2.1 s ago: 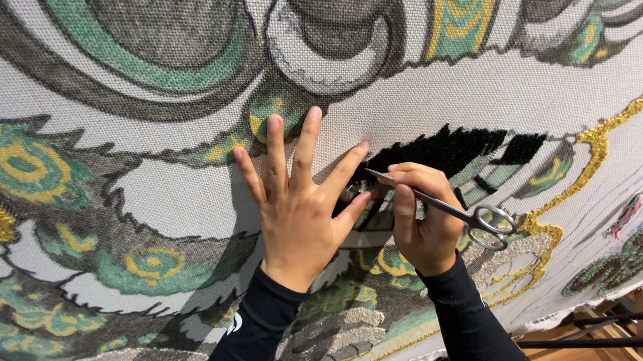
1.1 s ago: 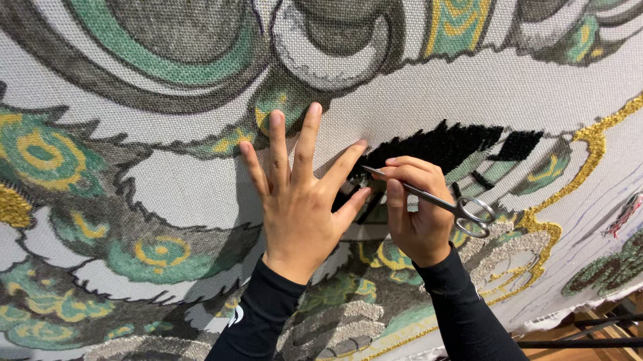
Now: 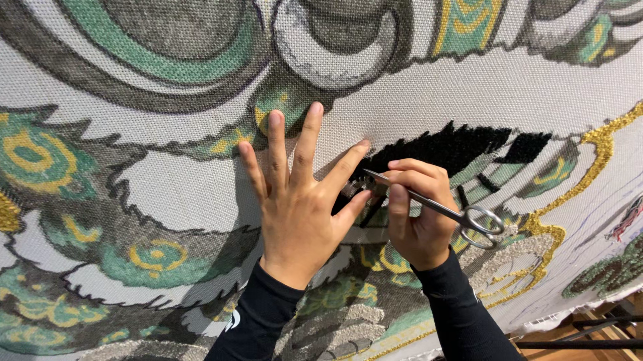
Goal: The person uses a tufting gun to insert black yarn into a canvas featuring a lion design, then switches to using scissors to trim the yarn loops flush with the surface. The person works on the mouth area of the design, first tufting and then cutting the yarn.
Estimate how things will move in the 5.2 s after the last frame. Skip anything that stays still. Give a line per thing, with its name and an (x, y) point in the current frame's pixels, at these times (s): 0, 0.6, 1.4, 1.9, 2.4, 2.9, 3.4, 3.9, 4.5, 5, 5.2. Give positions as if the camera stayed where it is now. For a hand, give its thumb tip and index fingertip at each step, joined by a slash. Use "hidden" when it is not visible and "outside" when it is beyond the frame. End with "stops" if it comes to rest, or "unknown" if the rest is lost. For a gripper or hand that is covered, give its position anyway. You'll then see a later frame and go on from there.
small metal scissors: (433, 205) (430, 203) (419, 204) (429, 211) (431, 211) (427, 209) (426, 211) (424, 209) (428, 211) (426, 210) (414, 208)
right hand: (395, 183)/(393, 175) (393, 180)/(391, 173) (384, 181)/(383, 174) (392, 188)/(391, 183) (397, 187)/(394, 179) (390, 186)/(390, 179) (392, 187)/(386, 179) (388, 185)/(384, 178) (391, 186)/(390, 180) (390, 188)/(388, 179) (381, 185)/(379, 179)

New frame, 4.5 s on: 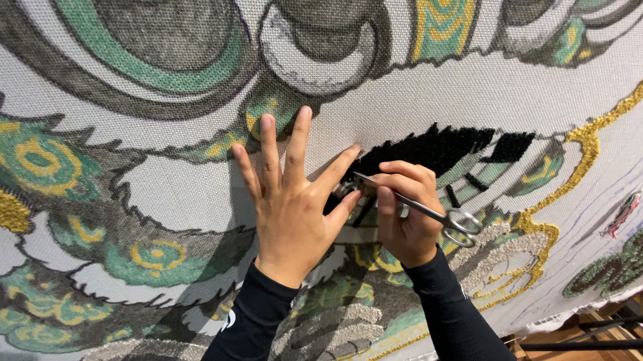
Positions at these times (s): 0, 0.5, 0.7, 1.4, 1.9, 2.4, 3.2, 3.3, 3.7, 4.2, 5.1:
small metal scissors: (416, 205) (414, 204) (403, 203) (401, 203) (406, 205) (408, 204) (416, 208) stops

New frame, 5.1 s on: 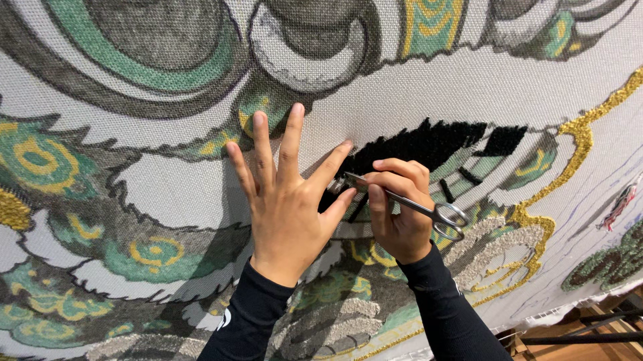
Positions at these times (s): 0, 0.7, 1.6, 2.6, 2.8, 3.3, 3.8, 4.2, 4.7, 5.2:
small metal scissors: (407, 202) (405, 199) (403, 199) (402, 199) (391, 199) (400, 200) (402, 200) (403, 201) (403, 195) (414, 194)
right hand: (372, 182)/(371, 177) (371, 180)/(368, 173) (371, 179)/(370, 174) (370, 177)/(368, 171) (359, 176)/(358, 172) (368, 177)/(365, 172) (371, 177)/(368, 171) (372, 178)/(368, 172) (371, 174)/(370, 168) (382, 174)/(381, 168)

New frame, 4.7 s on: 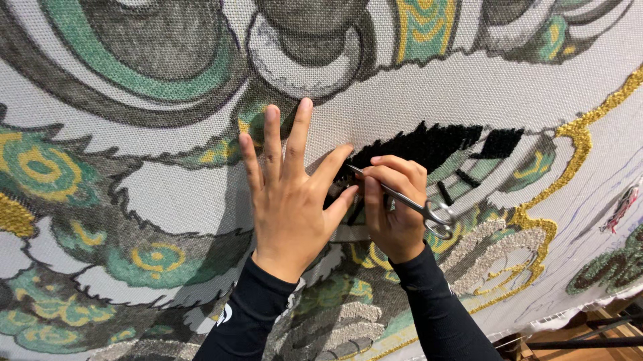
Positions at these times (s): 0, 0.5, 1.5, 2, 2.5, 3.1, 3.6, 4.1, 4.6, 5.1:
small metal scissors: (402, 197) (413, 195) (412, 195) (411, 197) (419, 195) (412, 195) stops
left hand: (355, 188)/(348, 149) (357, 189)/(352, 145) (355, 190)/(352, 144) (354, 190)/(353, 145) (358, 190)/(353, 145) (355, 194)/(352, 150) (355, 199)/(347, 151) stops
right hand: (370, 176)/(368, 171) (380, 176)/(380, 170) (376, 175)/(376, 168) (375, 176)/(374, 169) (385, 174)/(383, 170) (376, 175)/(375, 171) (374, 175)/(373, 169) (375, 175)/(372, 172) stops

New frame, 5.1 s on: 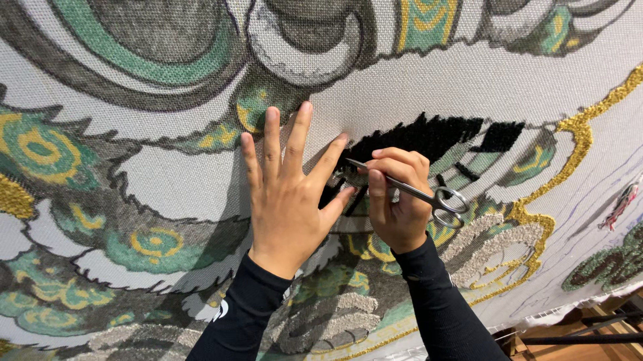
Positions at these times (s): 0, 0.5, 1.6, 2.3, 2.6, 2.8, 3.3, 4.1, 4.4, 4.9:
small metal scissors: (408, 189) (411, 189) (408, 191) (396, 185) (402, 185) (392, 185) (403, 184) (450, 184) (445, 191) (422, 198)
left hand: (352, 190)/(345, 136) (354, 190)/(346, 137) (355, 193)/(346, 139) (350, 198)/(344, 142) (351, 194)/(344, 141) (352, 197)/(343, 142) (351, 196)/(342, 141) (366, 216)/(344, 157) (364, 217)/(341, 161) (357, 232)/(343, 175)
right hand: (372, 168)/(371, 164) (375, 167)/(375, 161) (373, 167)/(372, 162) (364, 164)/(363, 160) (368, 162)/(366, 159) (361, 164)/(360, 160) (371, 163)/(369, 160) (423, 178)/(420, 168) (427, 186)/(419, 175) (397, 189)/(395, 177)

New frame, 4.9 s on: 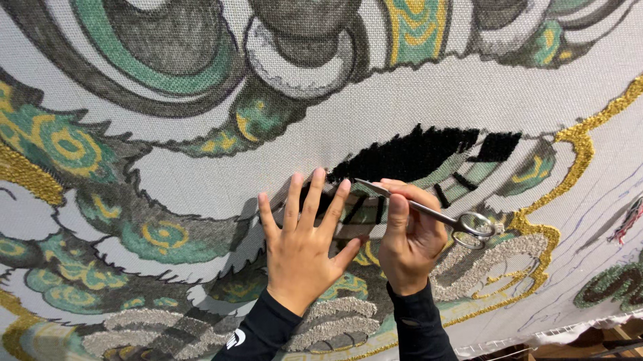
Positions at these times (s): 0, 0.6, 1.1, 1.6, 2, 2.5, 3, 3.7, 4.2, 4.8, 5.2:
small metal scissors: (424, 209) (402, 207) (388, 201) (398, 199) (384, 202) (399, 197) (399, 200) (402, 203) (384, 201) (386, 198) (395, 199)
left hand: (360, 240)/(347, 183) (351, 247)/(340, 188) (348, 245)/(333, 187) (344, 236)/(329, 177) (344, 237)/(326, 177) (341, 183)/(340, 146) (340, 183)/(344, 148) (336, 179)/(344, 147) (329, 178)/(343, 148) stops
right hand: (398, 199)/(398, 187) (370, 192)/(370, 184) (357, 183)/(356, 175) (367, 184)/(364, 175) (355, 181)/(353, 177) (365, 184)/(364, 176) (367, 182)/(362, 177) (368, 185)/(369, 180) (353, 181)/(351, 176) (356, 179)/(352, 173) (364, 182)/(363, 180)

